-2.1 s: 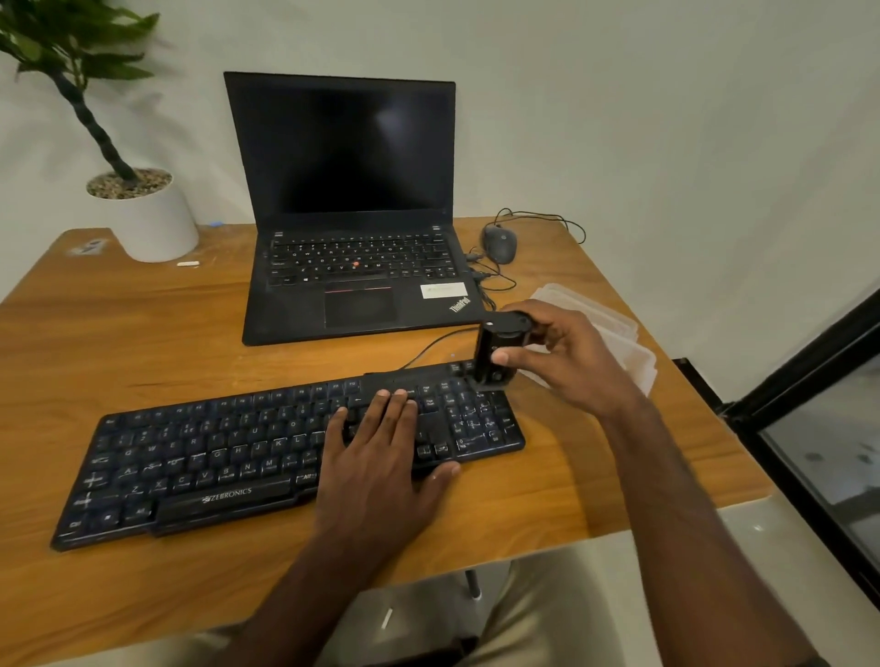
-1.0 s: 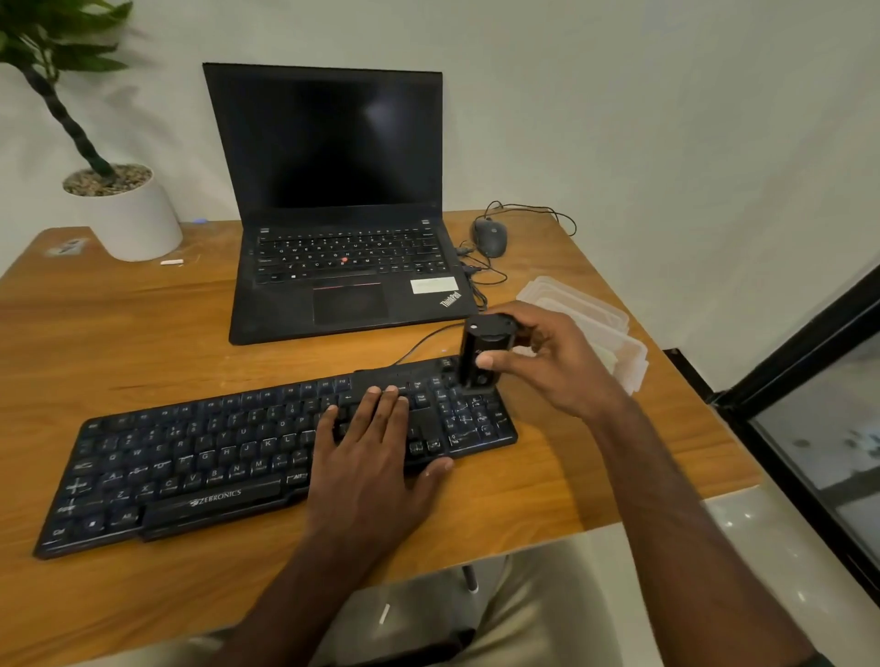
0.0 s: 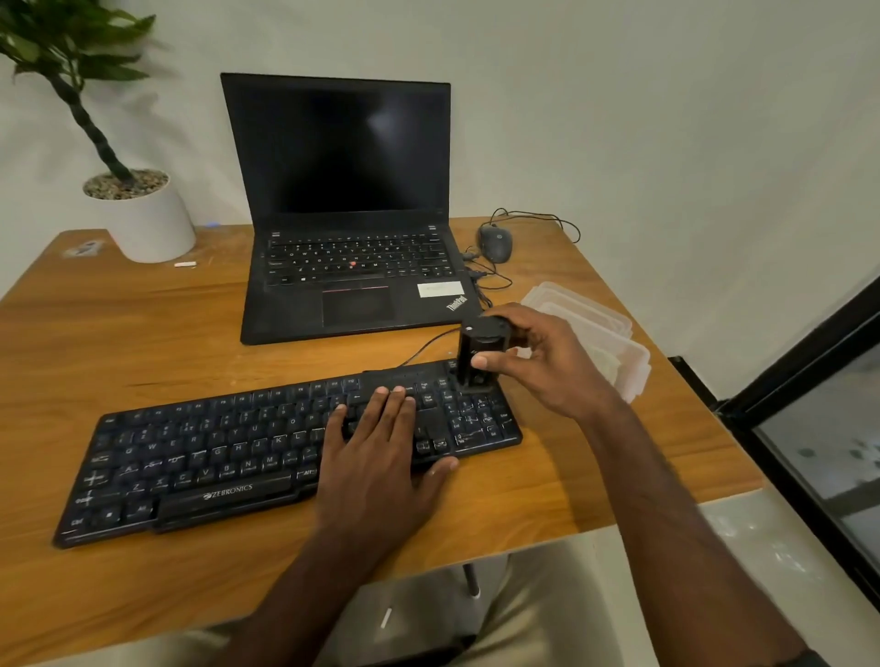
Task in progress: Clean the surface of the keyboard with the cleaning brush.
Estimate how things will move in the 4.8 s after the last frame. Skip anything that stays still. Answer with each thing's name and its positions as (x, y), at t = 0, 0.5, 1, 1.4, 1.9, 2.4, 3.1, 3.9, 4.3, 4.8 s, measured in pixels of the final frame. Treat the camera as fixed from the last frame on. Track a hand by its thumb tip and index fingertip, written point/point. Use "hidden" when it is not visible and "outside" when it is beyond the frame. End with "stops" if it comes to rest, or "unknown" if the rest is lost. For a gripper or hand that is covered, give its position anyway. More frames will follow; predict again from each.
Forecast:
black cleaning brush: (481, 353) (420, 354) (207, 388) (101, 434) (53, 453) (68, 458) (138, 439) (260, 409) (233, 418) (177, 433)
left hand: (454, 452)/(404, 406) (405, 456)/(355, 399) (154, 511)/(84, 451) (151, 521)/(87, 445) (156, 521)/(82, 448) (151, 524)/(78, 447) (153, 524)/(94, 447) stops
right hand: (477, 359)/(474, 327) (412, 359)/(413, 322) (197, 397)/(192, 360) (81, 449)/(85, 404) (32, 464)/(35, 420) (49, 467)/(51, 424) (121, 449)/(116, 411) (247, 411)/(238, 379) (222, 430)/(212, 394) (166, 448)/(159, 402)

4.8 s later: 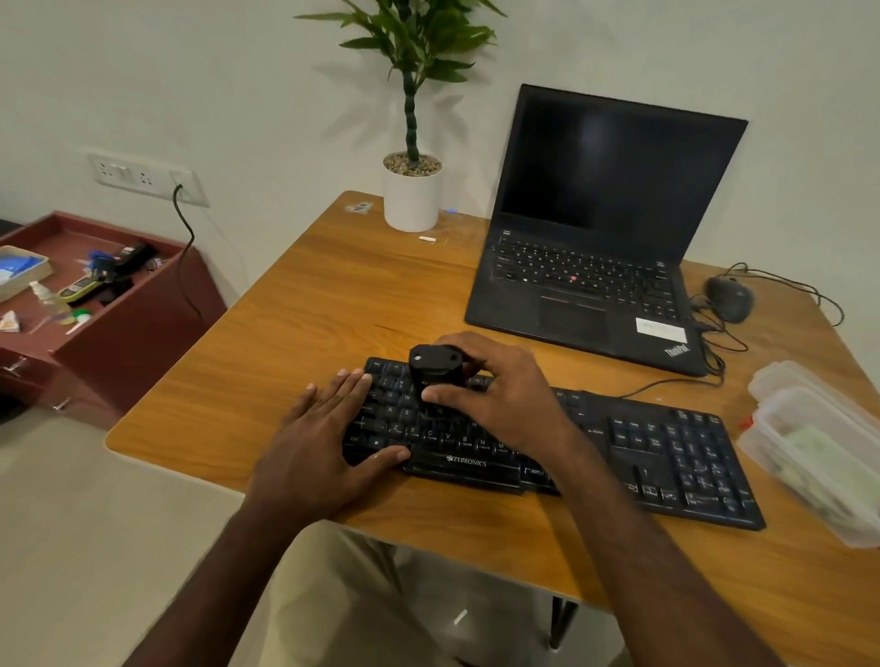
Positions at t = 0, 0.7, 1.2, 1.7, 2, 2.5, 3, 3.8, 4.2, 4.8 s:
black cleaning brush: (437, 381) (476, 385) (473, 384) (539, 383) (470, 387) (537, 394) (532, 396) (585, 402) (558, 404) (565, 403)
left hand: (402, 446)/(366, 368) (402, 446)/(367, 369) (402, 446)/(367, 370) (404, 447)/(369, 371) (410, 446)/(377, 372) (497, 461)/(451, 393) (496, 460)/(449, 394) (499, 462)/(451, 393) (502, 470)/(451, 395) (501, 471)/(448, 395)
right hand: (428, 390)/(430, 351) (468, 391)/(468, 357) (464, 390)/(466, 352) (529, 386)/(533, 351) (462, 395)/(465, 354) (526, 396)/(526, 360) (522, 401)/(521, 365) (578, 404)/(578, 365) (552, 409)/(550, 372) (555, 409)/(554, 369)

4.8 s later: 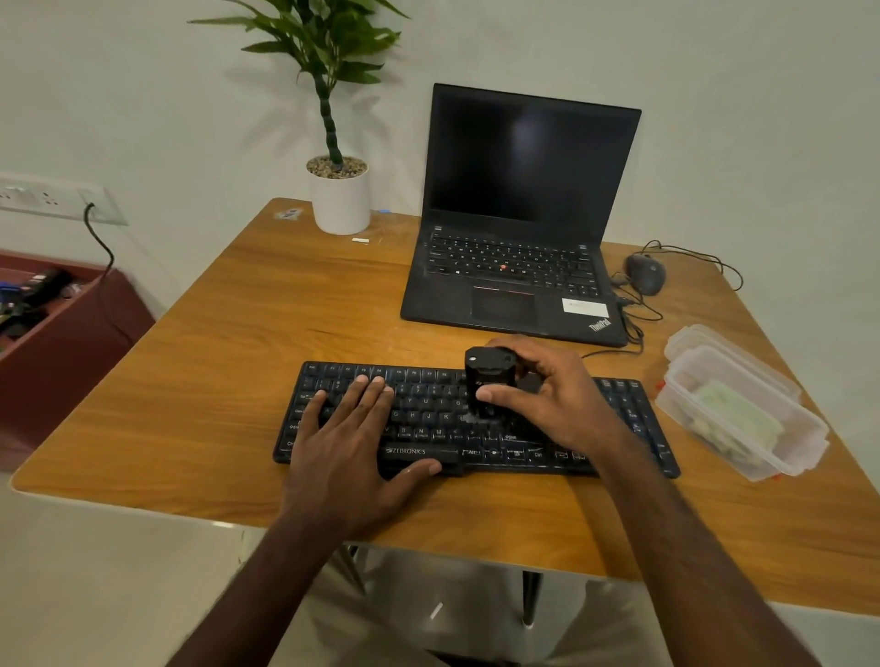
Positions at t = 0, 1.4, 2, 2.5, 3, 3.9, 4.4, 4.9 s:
black cleaning brush: (490, 382) (559, 376) (516, 380) (504, 383) (503, 384) (643, 371) (620, 391) (588, 392)
left hand: (437, 455)/(385, 390) (438, 455)/(387, 390) (439, 455)/(387, 389) (438, 455)/(386, 391) (438, 455)/(386, 389) (572, 470)/(520, 388) (567, 466)/(511, 399) (567, 468)/(511, 397)
right hand: (480, 389)/(477, 352) (551, 375)/(556, 340) (507, 385)/(510, 349) (495, 383)/(495, 351) (496, 383)/(499, 346) (640, 369)/(648, 338) (613, 393)/(608, 357) (588, 394)/(585, 358)

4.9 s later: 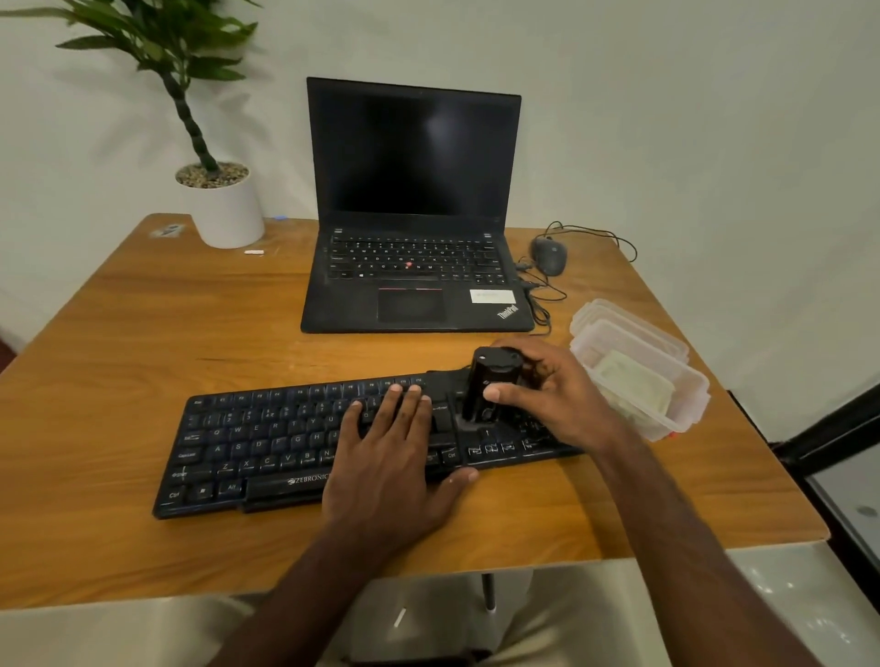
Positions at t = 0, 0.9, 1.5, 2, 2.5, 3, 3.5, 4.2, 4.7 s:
black cleaning brush: (490, 384) (480, 381) (499, 372) (511, 390) (546, 366) (507, 382) (491, 376) (498, 383) (540, 378)
left hand: (476, 464)/(421, 399) (475, 464)/(422, 400) (476, 466)/(425, 392) (475, 465)/(423, 397) (440, 469)/(390, 404) (485, 457)/(432, 399) stops
right hand: (488, 387)/(483, 350) (470, 381)/(473, 346) (490, 373)/(491, 336) (505, 385)/(508, 351) (543, 359)/(552, 333) (503, 386)/(500, 351) (487, 382)/(484, 346) (495, 388)/(493, 348) (535, 379)/(534, 347)

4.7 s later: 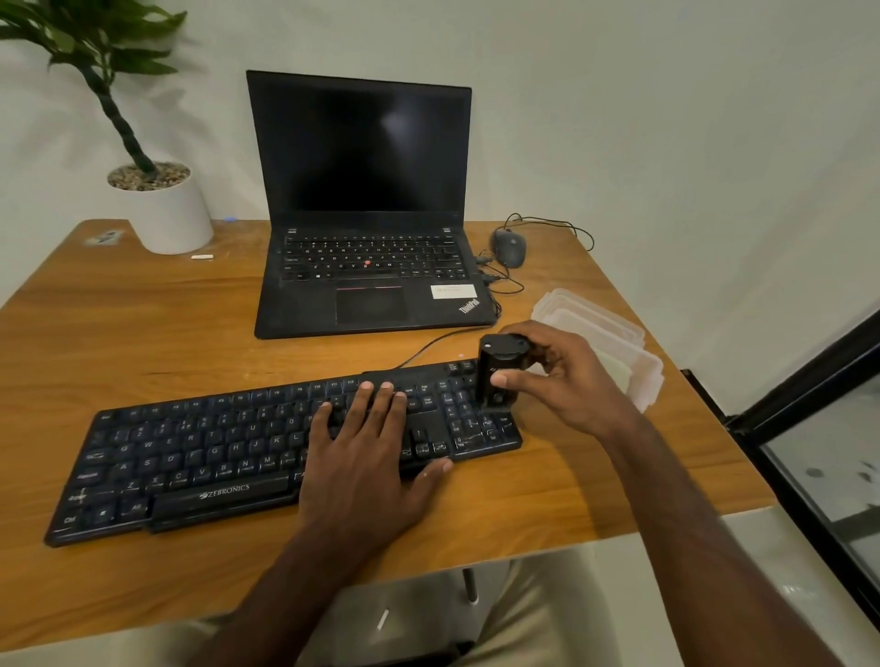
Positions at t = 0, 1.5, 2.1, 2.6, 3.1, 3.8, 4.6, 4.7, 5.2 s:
black cleaning brush: (500, 371) (466, 375) (481, 375) (483, 374) (498, 372) (487, 368) (287, 380) (263, 387) (86, 445)
left hand: (447, 457)/(394, 404) (448, 456)/(398, 399) (447, 456)/(396, 404) (446, 456)/(395, 404) (446, 455)/(396, 401) (446, 456)/(396, 401) (170, 485)/(105, 437) (161, 500)/(98, 443) (111, 547)/(57, 457)
right hand: (496, 373)/(493, 341) (463, 378)/(458, 343) (476, 377)/(473, 342) (479, 373)/(477, 338) (497, 373)/(492, 341) (480, 369)/(480, 335) (278, 385)/(281, 337) (254, 397)/(255, 352) (63, 457)/(72, 410)

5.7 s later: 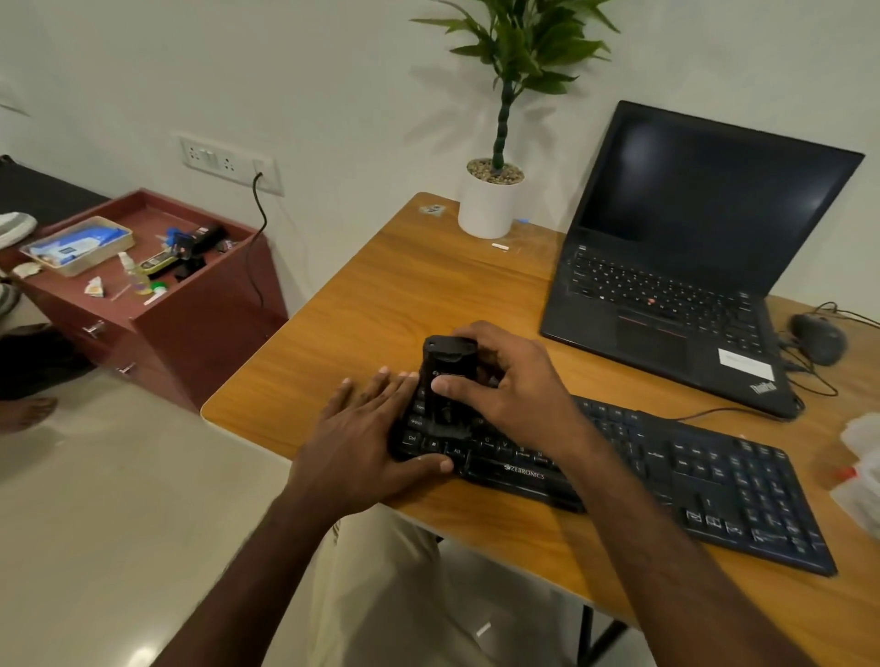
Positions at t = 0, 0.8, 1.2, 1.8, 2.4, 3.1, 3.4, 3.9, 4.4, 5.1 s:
black cleaning brush: (447, 378) (435, 378) (426, 376) (453, 381) (492, 390) (532, 404) (617, 425) (587, 424) (598, 421) (593, 427)
left hand: (448, 456)/(415, 366) (448, 451)/(417, 365) (447, 451)/(418, 365) (448, 450)/(417, 366) (449, 451)/(419, 366) (450, 451)/(420, 366) (450, 451)/(420, 364) (563, 485)/(517, 411) stops
right hand: (437, 377)/(444, 343) (425, 380)/(430, 345) (416, 374)/(424, 341) (442, 385)/(447, 349) (481, 394)/(485, 359) (525, 405)/(525, 373) (610, 419)/(605, 386) (578, 424)/(577, 391) (589, 421)/(590, 389) (586, 429)/(586, 396)

